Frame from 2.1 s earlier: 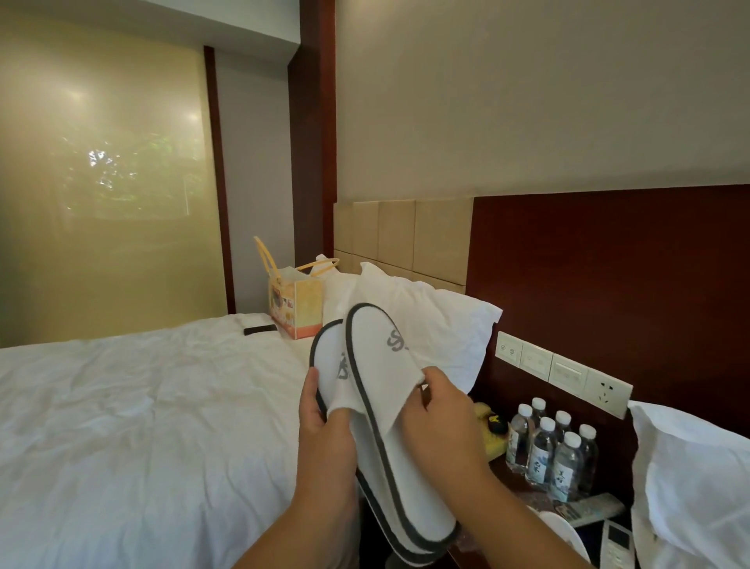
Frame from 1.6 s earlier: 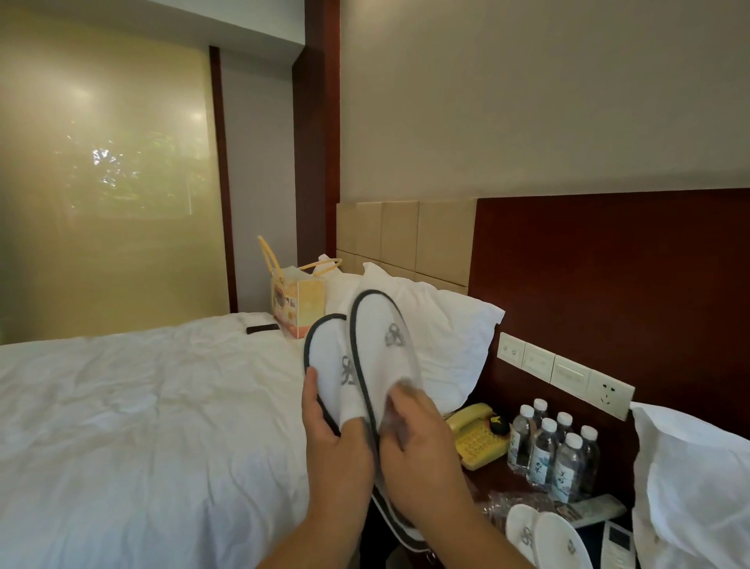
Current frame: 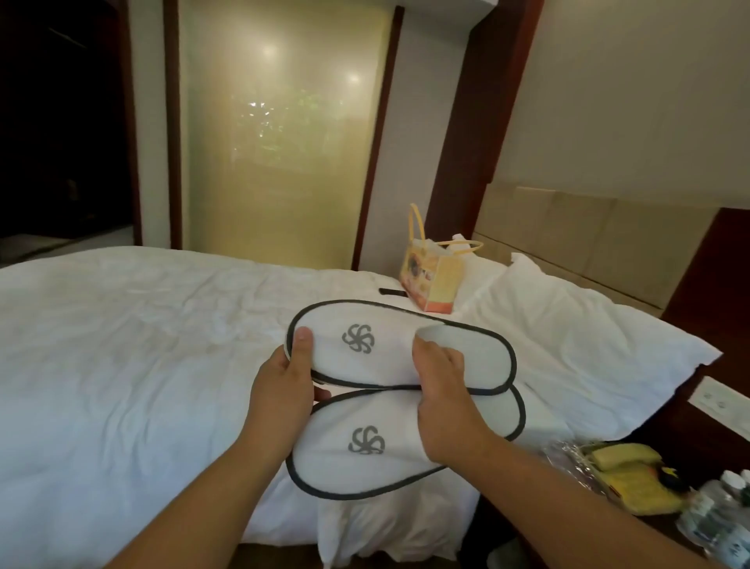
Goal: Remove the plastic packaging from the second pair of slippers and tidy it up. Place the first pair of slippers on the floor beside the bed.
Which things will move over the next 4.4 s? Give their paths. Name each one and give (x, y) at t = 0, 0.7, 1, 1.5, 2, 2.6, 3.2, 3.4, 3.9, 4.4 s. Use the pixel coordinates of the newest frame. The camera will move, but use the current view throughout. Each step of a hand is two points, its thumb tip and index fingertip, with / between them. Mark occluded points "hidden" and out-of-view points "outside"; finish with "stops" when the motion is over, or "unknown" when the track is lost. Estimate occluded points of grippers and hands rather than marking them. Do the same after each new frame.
pair of white slippers with dark trim: (398, 397) (410, 424) (467, 434) (404, 454) (246, 533) outside outside outside outside outside
left hand: (299, 324)/(322, 350) (300, 378)/(312, 397) (346, 383)/(350, 405) (235, 412)/(276, 442) (241, 504)/(217, 450) outside/(190, 542) outside outside outside outside
right hand: (428, 386)/(403, 338) (407, 417)/(414, 326) (458, 412)/(471, 345) (412, 440)/(454, 456) (219, 518)/(228, 522) outside outside outside outside (182, 546)/(186, 552)

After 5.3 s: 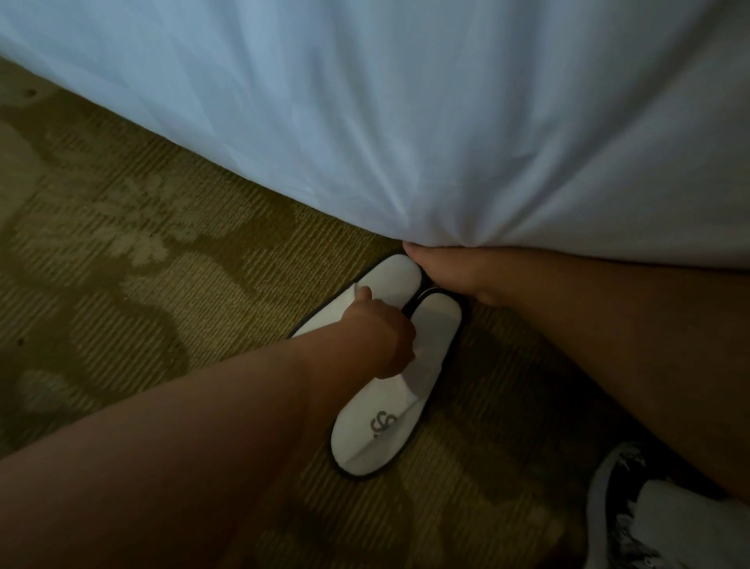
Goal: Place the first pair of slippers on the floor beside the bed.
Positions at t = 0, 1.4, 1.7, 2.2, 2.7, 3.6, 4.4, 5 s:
pair of white slippers with dark trim: (384, 358) (397, 369) (398, 371) (397, 371) (399, 371) (397, 373) (419, 395) (419, 395)
left hand: (405, 350)/(399, 333) (396, 352)/(402, 338) (396, 355)/(405, 336) (396, 356)/(404, 327) (397, 356)/(405, 325) (391, 354)/(401, 333) (348, 329)/(357, 291) unknown
right hand: (405, 243)/(408, 258) (376, 233)/(384, 214) (375, 232)/(376, 232) (387, 240)/(412, 224) (393, 255)/(418, 247) (404, 284)/(437, 255) (455, 277)/(462, 250) unknown

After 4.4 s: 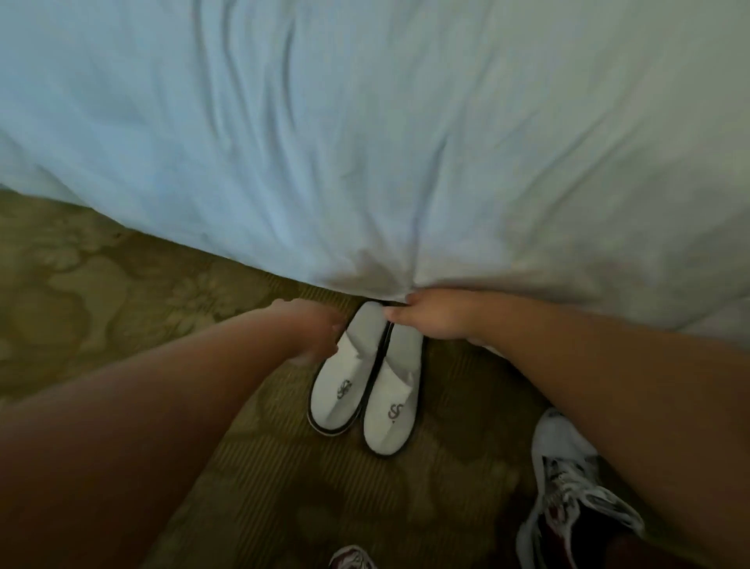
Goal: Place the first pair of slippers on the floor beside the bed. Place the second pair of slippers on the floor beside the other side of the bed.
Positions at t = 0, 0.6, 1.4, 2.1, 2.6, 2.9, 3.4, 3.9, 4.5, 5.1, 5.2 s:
left hand: (336, 343)/(340, 324) (394, 415)/(399, 301) unknown
right hand: (382, 308)/(393, 293) (519, 468)/(539, 300) unknown

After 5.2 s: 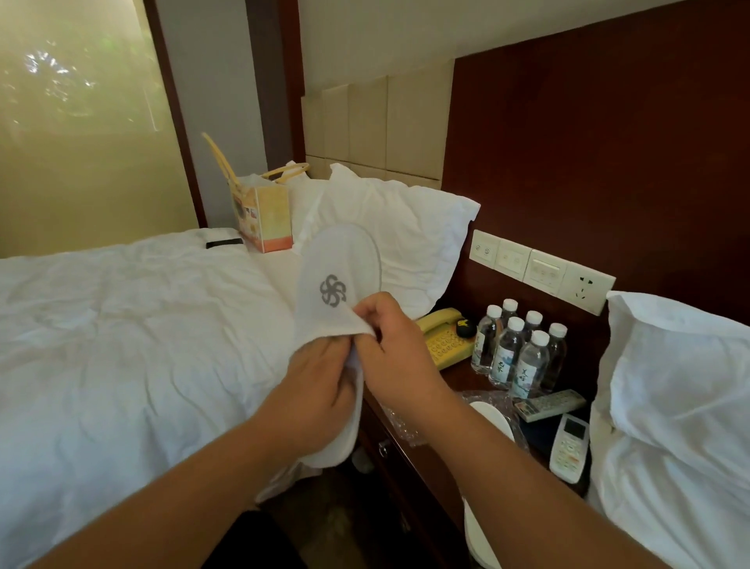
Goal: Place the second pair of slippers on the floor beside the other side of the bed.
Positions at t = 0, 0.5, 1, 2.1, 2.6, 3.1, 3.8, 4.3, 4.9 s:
white slipper with grey logo: (333, 334) (375, 344) (377, 362) (341, 350) (240, 310) (165, 307) outside outside hidden
white slipper with grey logo: (487, 458) (487, 458) (491, 476) (432, 369) (331, 307) (270, 299) (92, 279) outside outside
left hand: (349, 369)/(360, 329) (371, 379)/(372, 373) (373, 388)/(380, 386) (385, 391)/(361, 363) (326, 328)/(283, 318) (266, 325)/(235, 319) (115, 299)/(105, 320) outside outside
right hand: (354, 327)/(352, 320) (433, 346)/(422, 330) (486, 490)/(487, 485) (446, 370)/(446, 348) (353, 325)/(358, 303) (307, 318)/(306, 298) (142, 291)/(134, 317) (21, 241)/(16, 237) outside

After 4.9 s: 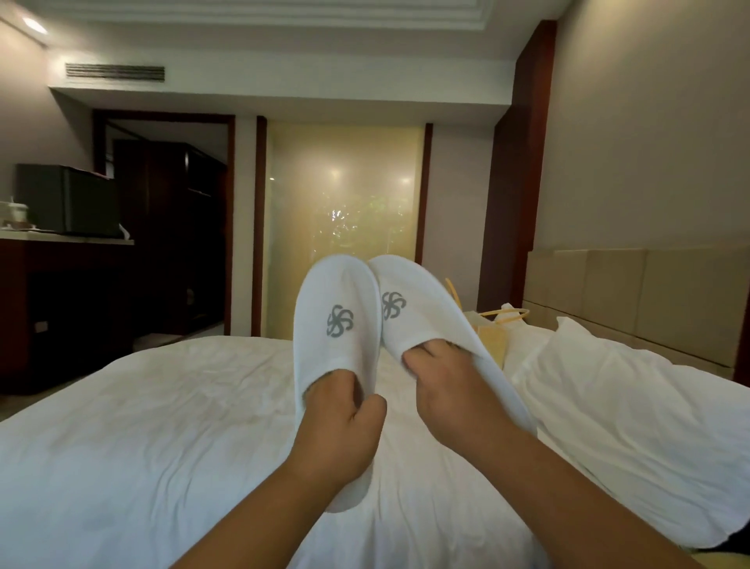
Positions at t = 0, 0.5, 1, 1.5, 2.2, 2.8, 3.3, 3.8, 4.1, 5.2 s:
white slipper with grey logo: (336, 370) (333, 342) (340, 335) (316, 337) (270, 339) (225, 187) (79, 152) outside outside outside
white slipper with grey logo: (439, 340) (439, 321) (432, 319) (408, 327) (306, 306) (237, 157) (89, 111) outside outside outside
left hand: (366, 395)/(353, 412) (355, 346)/(351, 342) (364, 343)/(353, 332) (338, 350)/(335, 372) (231, 299)/(233, 306) (175, 133)/(177, 152) outside outside outside outside
right hand: (432, 387)/(404, 363) (423, 342)/(413, 334) (417, 340)/(415, 322) (375, 353)/(384, 354) (293, 332)/(292, 306) (223, 180)/(220, 153) (72, 117)/(70, 105) outside outside outside

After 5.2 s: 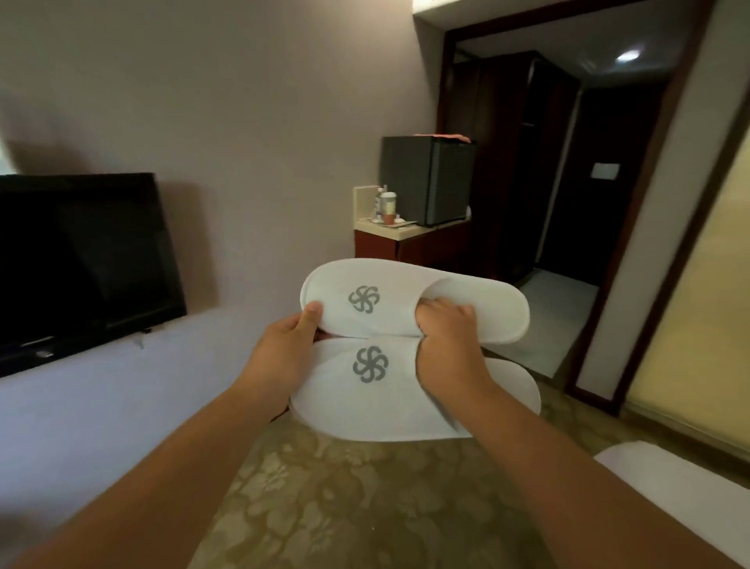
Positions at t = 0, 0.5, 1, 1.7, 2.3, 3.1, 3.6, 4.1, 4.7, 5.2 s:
white slipper with grey logo: (408, 391) (467, 313) (506, 268) (606, 253) (672, 244) outside outside outside outside outside
white slipper with grey logo: (412, 302) (474, 263) (516, 232) (628, 228) (697, 222) outside outside outside outside outside
left hand: (311, 300)/(333, 329) (407, 254)/(418, 276) (460, 228)/(465, 249) (583, 223)/(581, 238) (652, 215)/(649, 229) outside outside outside outside outside
right hand: (399, 327)/(400, 327) (473, 272)/(468, 281) (510, 232)/(501, 240) (611, 230)/(618, 227) (671, 226)/(689, 226) outside outside outside outside outside

